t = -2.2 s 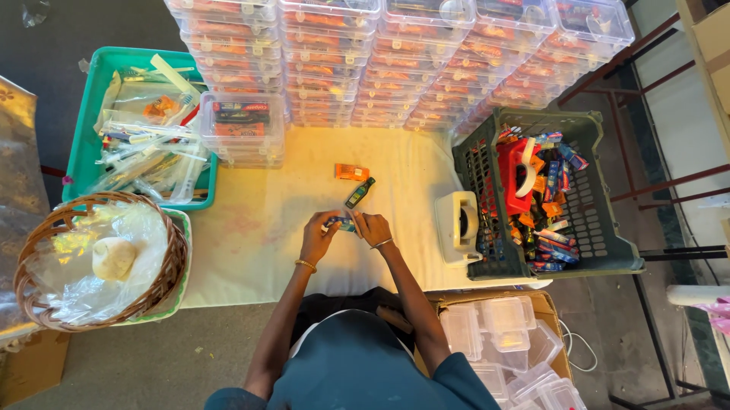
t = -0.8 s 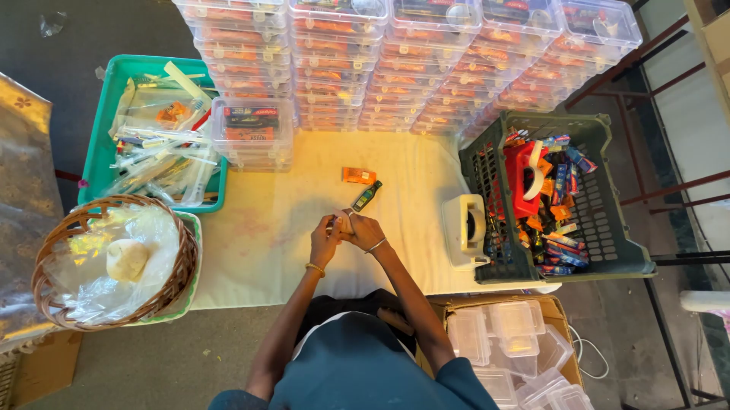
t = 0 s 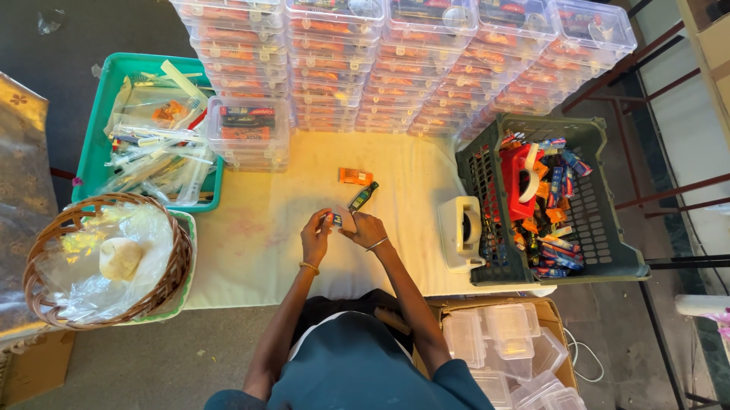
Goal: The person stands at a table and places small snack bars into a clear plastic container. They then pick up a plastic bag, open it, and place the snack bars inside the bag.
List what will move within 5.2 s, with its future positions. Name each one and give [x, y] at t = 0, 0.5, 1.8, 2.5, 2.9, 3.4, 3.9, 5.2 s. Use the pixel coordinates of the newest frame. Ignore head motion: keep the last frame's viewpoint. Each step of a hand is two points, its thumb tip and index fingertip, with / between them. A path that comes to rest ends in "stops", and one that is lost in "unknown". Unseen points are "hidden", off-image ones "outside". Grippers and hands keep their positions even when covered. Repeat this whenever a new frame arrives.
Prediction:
small blue and red carton: [334, 220] [335, 219] [345, 218] [345, 217] [348, 215] [348, 215] [347, 214] [333, 203]
small brownish wiping cloth: [347, 221] [351, 220] [368, 204] [365, 209] [371, 205] [371, 203] [369, 204] [359, 201]
right hand: [338, 230]/[350, 218] [336, 235]/[343, 211] [365, 205]/[364, 198] [364, 208]/[358, 194] [369, 203]/[368, 207] [368, 204]/[365, 202] [367, 205]/[363, 201] [345, 211]/[360, 185]

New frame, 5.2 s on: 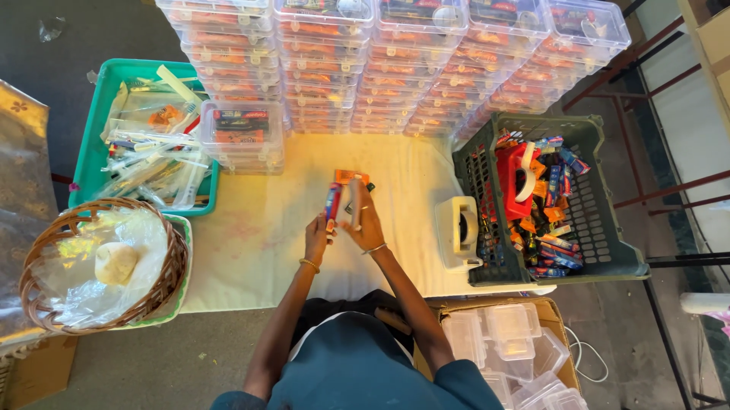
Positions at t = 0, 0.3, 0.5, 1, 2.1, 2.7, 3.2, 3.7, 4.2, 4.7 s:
small blue and red carton: [332, 205] [338, 219] [339, 221] [345, 229] [350, 224] [336, 224] [333, 226] [328, 208] [334, 204] [336, 224]
small brownish wiping cloth: [357, 203] [345, 207] [349, 206] [354, 220] [369, 214] [355, 216] [346, 216] [346, 230] [349, 214] [343, 201]
left hand: [324, 214]/[332, 220] [335, 224]/[339, 226] [336, 225]/[337, 234] [343, 229]/[343, 224] [334, 222]/[341, 222] [325, 221]/[327, 215] [322, 220]/[322, 212] [326, 212]/[324, 206] [325, 201]/[330, 199] [334, 214]/[340, 210]
right hand: [343, 212]/[357, 186] [328, 231]/[320, 219] [334, 223]/[326, 216] [350, 213]/[353, 219] [369, 202]/[365, 207] [354, 206]/[354, 206] [342, 212]/[344, 207] [346, 211]/[344, 209] [344, 212]/[348, 205] [332, 216]/[330, 200]

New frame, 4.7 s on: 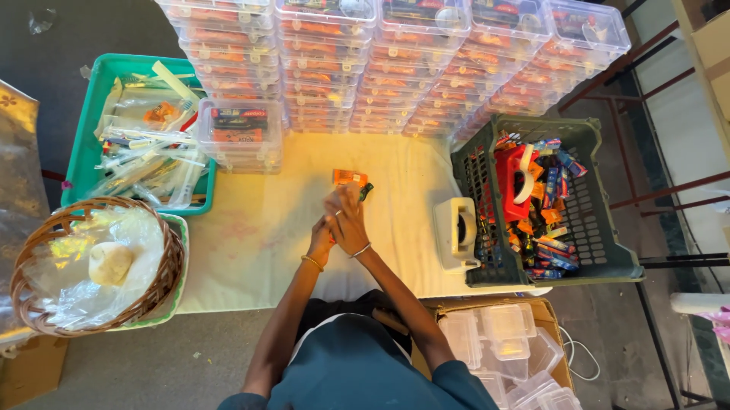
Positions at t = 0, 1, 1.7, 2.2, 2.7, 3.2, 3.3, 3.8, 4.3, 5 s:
small blue and red carton: [332, 222] [324, 228] [353, 220] [345, 220] [336, 218] [351, 215] [335, 212] [339, 207] [324, 251] [340, 220]
small brownish wiping cloth: [340, 199] [332, 202] [372, 210] [361, 209] [347, 212] [328, 211] [332, 208] [345, 209] [366, 206] [350, 216]
left hand: [330, 212]/[337, 208] [296, 209]/[324, 211] [353, 231]/[348, 216] [346, 219]/[343, 223] [335, 213]/[328, 206] [318, 213]/[325, 211] [312, 207]/[319, 208] [317, 202]/[325, 206] [322, 264]/[315, 237] [339, 219]/[340, 220]
right hand: [329, 214]/[326, 198] [324, 215]/[320, 204] [371, 199]/[363, 205] [360, 201]/[359, 204] [350, 207]/[349, 206] [326, 222]/[320, 204] [332, 220]/[328, 200] [338, 217]/[341, 206] [361, 203]/[370, 192] [344, 214]/[344, 210]

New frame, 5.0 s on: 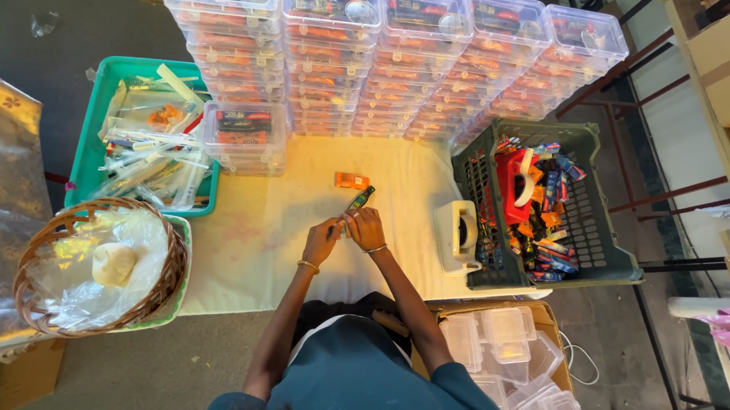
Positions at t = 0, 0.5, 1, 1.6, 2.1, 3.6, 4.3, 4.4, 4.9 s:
small blue and red carton: [342, 225] [337, 233] [337, 226] [335, 225] [336, 226] [341, 229] [327, 231] stops
small brownish wiping cloth: [351, 221] [355, 233] [352, 232] [346, 226] [348, 230] [348, 214] [335, 229] [337, 231] [341, 240]
left hand: [341, 224]/[342, 225] [335, 227]/[332, 224] [334, 225]/[331, 209] [338, 220]/[335, 213] [331, 219]/[332, 213] [335, 223]/[337, 238] [319, 218]/[315, 212] [325, 219]/[318, 209] [331, 224]/[326, 218]
right hand: [346, 219]/[345, 215] [349, 225]/[355, 235] [337, 245]/[348, 225] [350, 229]/[349, 215] [338, 236]/[346, 221] [340, 221]/[330, 217] [326, 233]/[329, 224] [330, 230]/[334, 228] [331, 242]/[342, 246]

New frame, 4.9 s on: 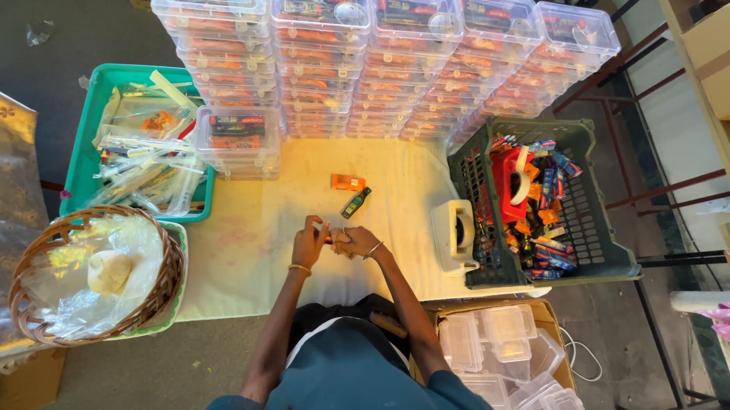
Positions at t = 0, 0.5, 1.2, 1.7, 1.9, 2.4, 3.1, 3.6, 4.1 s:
small blue and red carton: [327, 236] [332, 223] [323, 230] [313, 225] [327, 222] [344, 227] [358, 225] [368, 235] [351, 225]
small brownish wiping cloth: [340, 239] [345, 228] [335, 231] [335, 230] [349, 221] [365, 214] [366, 213] [389, 207] [359, 210]
left hand: [329, 223]/[324, 217] [333, 220]/[329, 211] [328, 218]/[328, 228] [306, 209]/[304, 227] [313, 214]/[318, 221] [334, 219]/[340, 229] [356, 236]/[351, 233] [358, 239]/[366, 247] [348, 226]/[354, 234]
right hand: [330, 242]/[341, 245] [333, 238]/[345, 226] [340, 238]/[343, 226] [333, 238]/[333, 217] [343, 220]/[349, 209] [365, 205]/[368, 208] [360, 202]/[357, 210] [393, 197]/[382, 206] [358, 200]/[352, 210]

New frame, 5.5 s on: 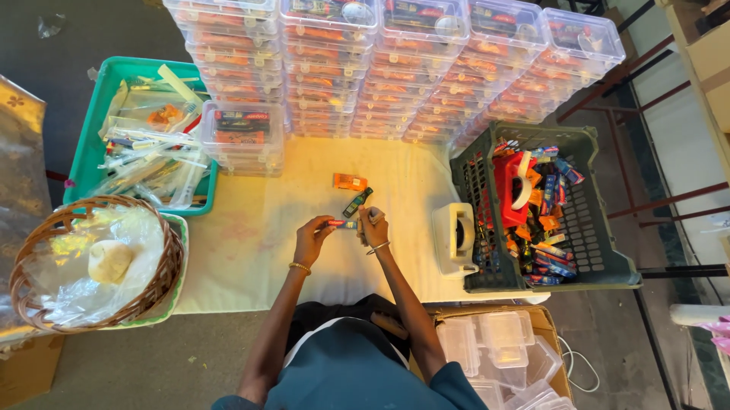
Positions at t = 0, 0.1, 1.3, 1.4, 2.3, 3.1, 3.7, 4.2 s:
small brownish wiping cloth: [367, 222] [367, 223] [341, 220] [346, 222] [337, 236] [339, 224] [343, 249] [340, 242]
left hand: [331, 225]/[331, 219] [333, 226]/[332, 217] [340, 231]/[339, 241] [342, 232]/[341, 242] [331, 221]/[331, 231] [328, 220]/[329, 216] [332, 230]/[335, 221] [324, 223]/[320, 214]
right hand: [358, 207]/[360, 220] [360, 206]/[361, 221] [339, 227]/[335, 216] [347, 222]/[342, 216] [334, 233]/[336, 222] [331, 230]/[338, 209] [348, 225]/[343, 240] [347, 220]/[344, 239]

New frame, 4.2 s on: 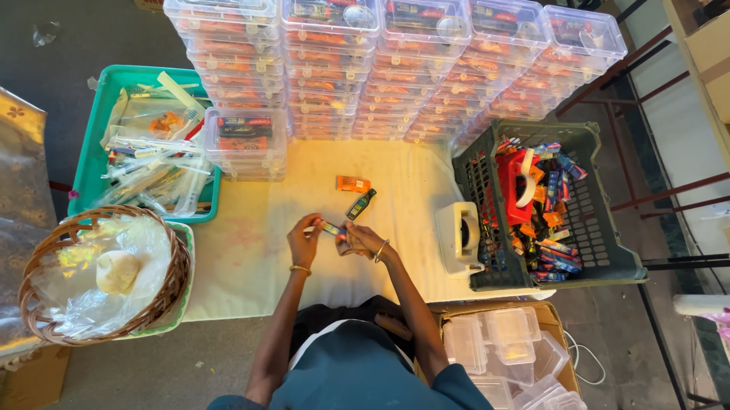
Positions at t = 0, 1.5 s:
left hand: [327, 224]/[323, 215] [320, 230]/[325, 236]
right hand: [350, 220]/[348, 239] [331, 240]/[336, 229]

